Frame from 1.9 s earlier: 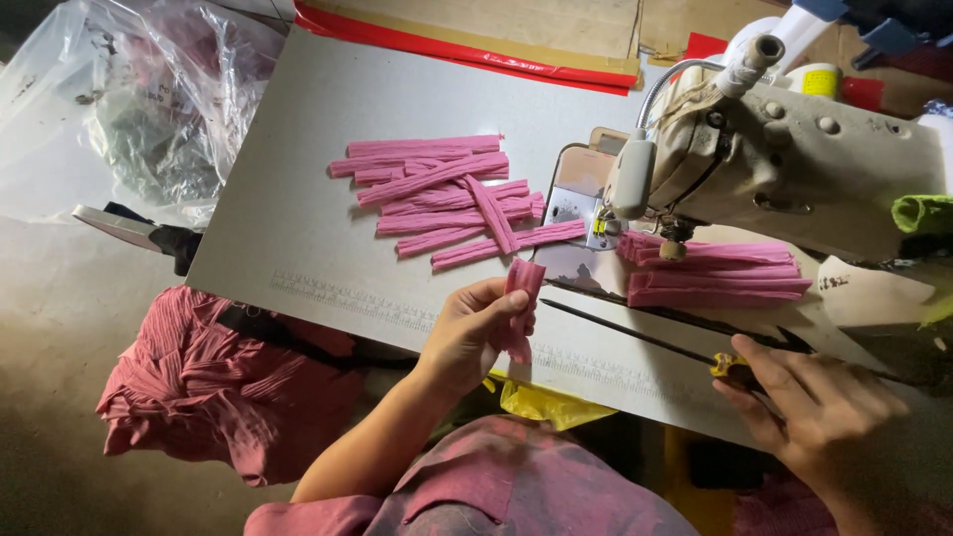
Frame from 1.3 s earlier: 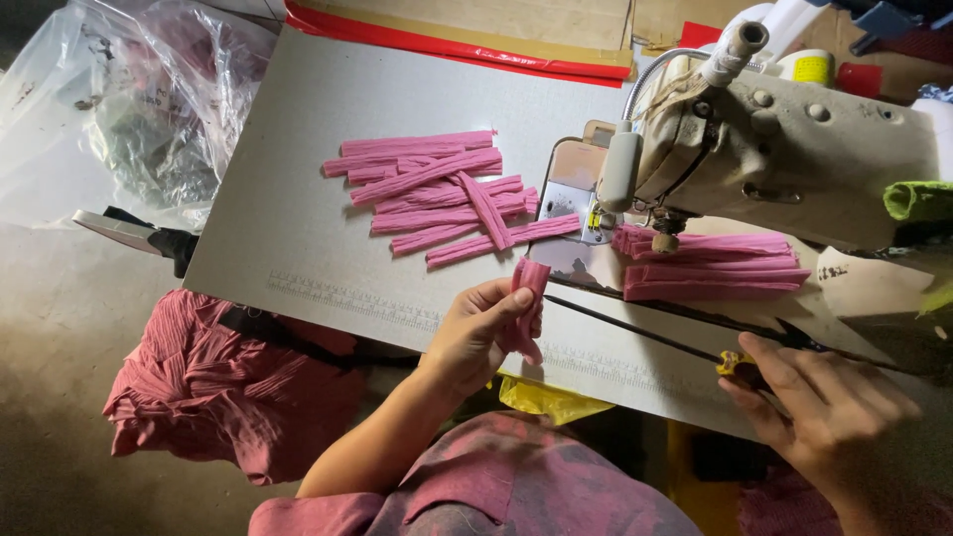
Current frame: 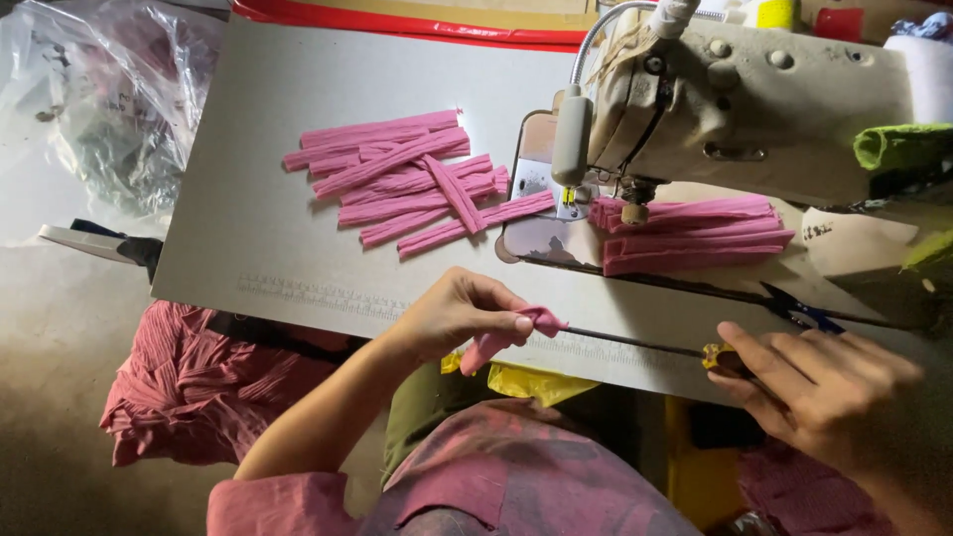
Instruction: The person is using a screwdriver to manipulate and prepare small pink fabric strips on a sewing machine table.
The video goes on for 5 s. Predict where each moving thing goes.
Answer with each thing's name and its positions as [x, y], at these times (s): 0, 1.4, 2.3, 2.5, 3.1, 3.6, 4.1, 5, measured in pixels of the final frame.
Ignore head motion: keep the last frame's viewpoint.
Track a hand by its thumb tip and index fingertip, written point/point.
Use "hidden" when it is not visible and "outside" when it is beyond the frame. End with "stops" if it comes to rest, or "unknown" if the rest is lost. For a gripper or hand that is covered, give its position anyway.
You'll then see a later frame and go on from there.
screwdriver with yellow and black handle: [677, 350] [524, 318] [494, 306] [501, 283] [477, 272] [484, 296] [609, 390] [551, 504]
pink fabric strip: [503, 333] [450, 216] [441, 216] [469, 229] [464, 359] [416, 272] [382, 181] [382, 181]
left hand: [533, 326]/[535, 331] [438, 247]/[486, 262] [402, 226]/[450, 228] [445, 257]/[499, 250] [435, 388]/[433, 405] [422, 313]/[455, 291] [630, 270]/[615, 267] [502, 286]/[497, 273]
right hand: [721, 371]/[725, 326] [545, 354]/[536, 337] [524, 343]/[498, 351] [529, 330]/[508, 344] [464, 367]/[489, 352] [520, 351]/[527, 340] [612, 408]/[636, 420] [559, 532]/[575, 523]

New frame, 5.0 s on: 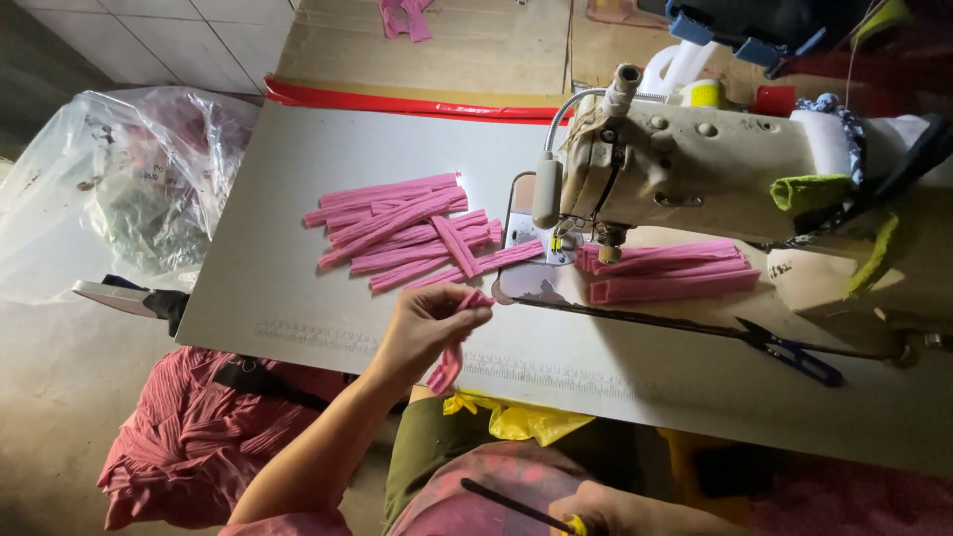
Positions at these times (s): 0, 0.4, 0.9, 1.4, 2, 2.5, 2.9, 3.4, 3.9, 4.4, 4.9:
screwdriver with yellow and black handle: [543, 518] [529, 443] [573, 354] [592, 341] [610, 337] [629, 339] [652, 340] [647, 336] [634, 333] [569, 338] [573, 349]
pink fabric strip: [453, 345] [448, 338] [465, 348] [468, 340] [464, 345] [480, 351] [492, 332] [546, 321] [549, 300] [468, 240] [560, 282]
left hand: [493, 313]/[489, 302] [454, 303]/[453, 308] [462, 311]/[460, 323] [466, 299]/[463, 320] [487, 314]/[493, 315] [508, 326]/[519, 305] [522, 315]/[534, 312] [544, 323]/[571, 305] [545, 301]/[553, 290] [489, 266]/[530, 289] [543, 318]/[576, 339]
right hand: outside [558, 515]/[570, 492] [609, 385]/[615, 345] [626, 367]/[637, 328] [646, 357]/[656, 312] [667, 351]/[677, 318] [688, 356]/[700, 317] [685, 356]/[688, 309] [662, 358]/[678, 317] [591, 383]/[588, 361] [585, 384]/[561, 398]

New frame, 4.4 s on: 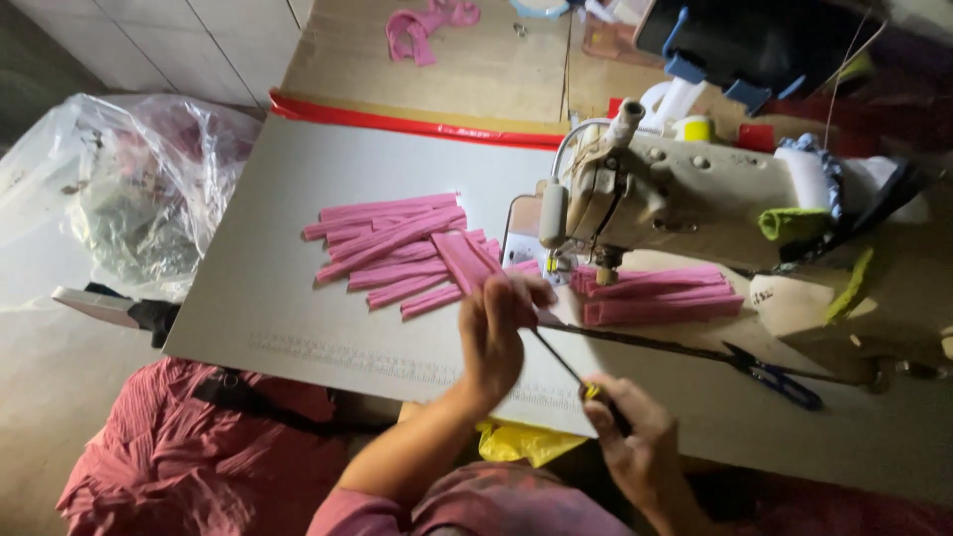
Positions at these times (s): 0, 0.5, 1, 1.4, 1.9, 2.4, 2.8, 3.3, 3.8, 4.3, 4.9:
screwdriver with yellow and black handle: [567, 366] [570, 377] [549, 377] [515, 382] [633, 346] [607, 380] [565, 418] [582, 426] [575, 385] [614, 373] [615, 369]
pink fabric strip: [472, 268] [562, 311] [527, 312] [467, 298] [544, 423] [528, 431] [425, 260] stops
pink fabric strip: hidden hidden hidden hidden hidden hidden hidden [573, 328] [452, 371] [462, 375] [472, 362]
left hand: [497, 295]/[535, 318] [551, 347]/[579, 367] [541, 335]/[568, 338] [473, 320]/[504, 331] [510, 440]/[504, 442] [482, 432]/[501, 423] [554, 309]/[549, 310] [553, 322]/[550, 315] [449, 342]/[464, 337] [470, 340]/[472, 360] [476, 338]/[481, 357]
right hand: [590, 411]/[585, 389] [582, 412]/[558, 426] [570, 399]/[542, 419] [544, 408]/[514, 427] [566, 414]/[598, 411] [547, 440]/[562, 435] [557, 448]/[571, 445] [582, 445]/[600, 452] [610, 416]/[613, 378] [644, 401]/[657, 355] [647, 395]/[661, 353]

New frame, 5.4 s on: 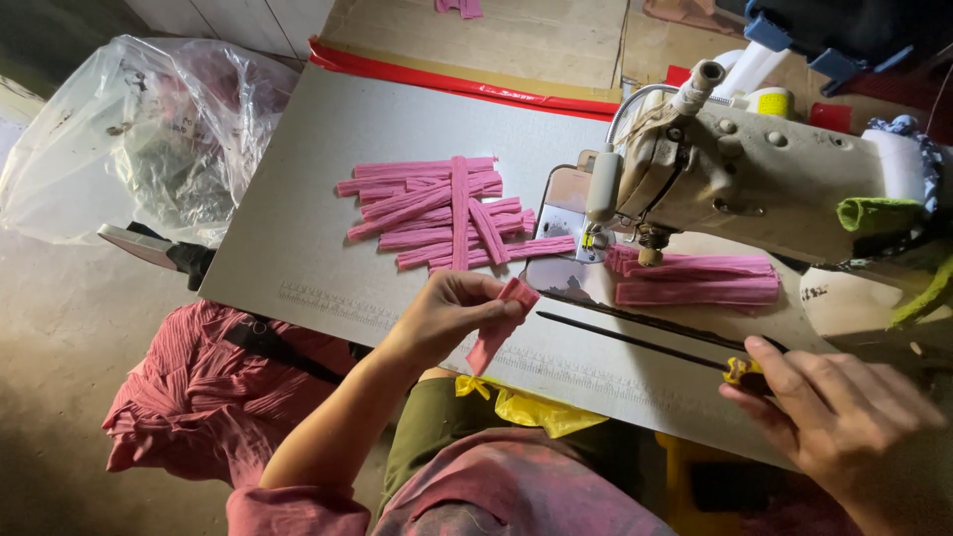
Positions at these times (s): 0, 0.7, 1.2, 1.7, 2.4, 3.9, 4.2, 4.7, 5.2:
screwdriver with yellow and black handle: [685, 356] [675, 360] [668, 362] [619, 348] [547, 298] [483, 360] [474, 379] [486, 294] [492, 294]
pink fabric strip: [500, 325] [518, 340] [504, 351] [539, 322] [457, 117] hidden hidden hidden hidden
left hand: [518, 309]/[524, 317] [542, 349]/[554, 334] [540, 342]/[552, 333] [545, 334]/[560, 324] [540, 308]/[581, 327] [412, 288]/[406, 280] [409, 290]/[410, 292] stops
right hand: [724, 387]/[751, 339] [709, 381]/[730, 336] [712, 385]/[726, 346] [647, 366]/[664, 336] [576, 357]/[565, 379] [508, 395]/[491, 397] [492, 428]/[480, 411] [512, 344]/[524, 314] [514, 345]/[524, 319]

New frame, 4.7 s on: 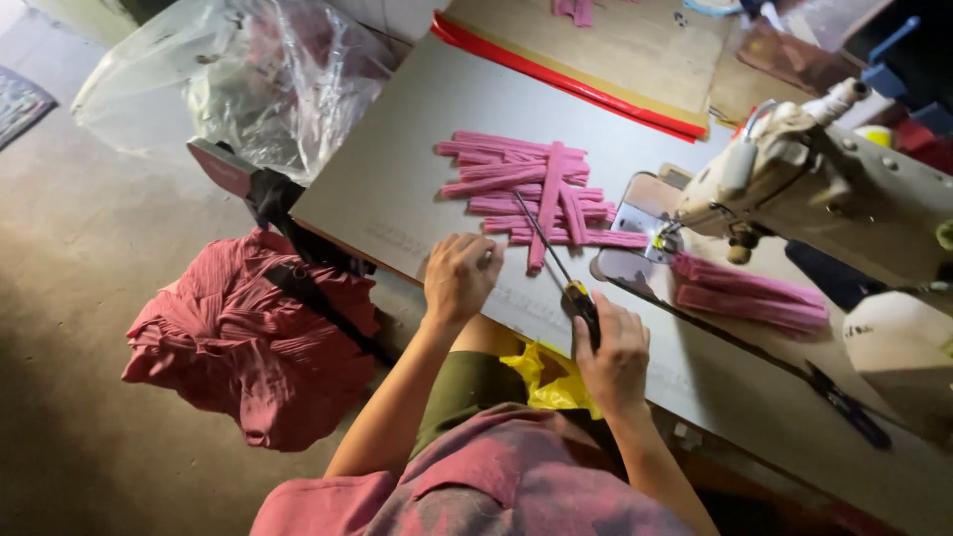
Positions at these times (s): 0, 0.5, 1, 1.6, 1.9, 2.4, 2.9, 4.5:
screwdriver with yellow and black handle: [561, 268] [568, 268] [572, 268] [510, 201] [507, 121] outside outside [569, 103]
pink fabric strip: [546, 207] [546, 207] [555, 214] [574, 189] stops
left hand: [496, 248]/[494, 252] [498, 246]/[496, 252] [532, 273]/[522, 277] [497, 270]/[507, 270] [398, 173]/[411, 153] [311, 86]/[311, 90] [442, 139]/[443, 141] [445, 138]/[446, 135]
right hand: [577, 318]/[595, 293] [580, 319]/[595, 297] [587, 318]/[598, 295] [518, 252]/[531, 241] [490, 176]/[505, 175] outside outside [585, 92]/[587, 74]

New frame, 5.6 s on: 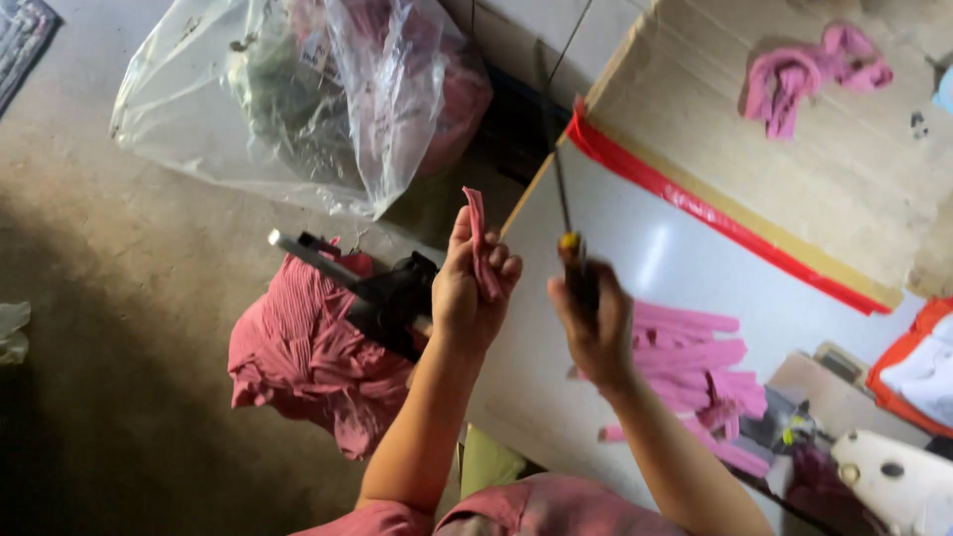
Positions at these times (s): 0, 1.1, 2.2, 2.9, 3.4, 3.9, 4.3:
screwdriver with yellow and black handle: [566, 211] outside outside outside outside outside outside
pink fabric strip: [481, 246] outside outside outside outside outside [748, 534]
left hand: [477, 230]/[473, 208] outside/[718, 509] outside outside outside outside [730, 533]/outside
right hand: [560, 280]/[569, 289] outside outside outside outside outside outside

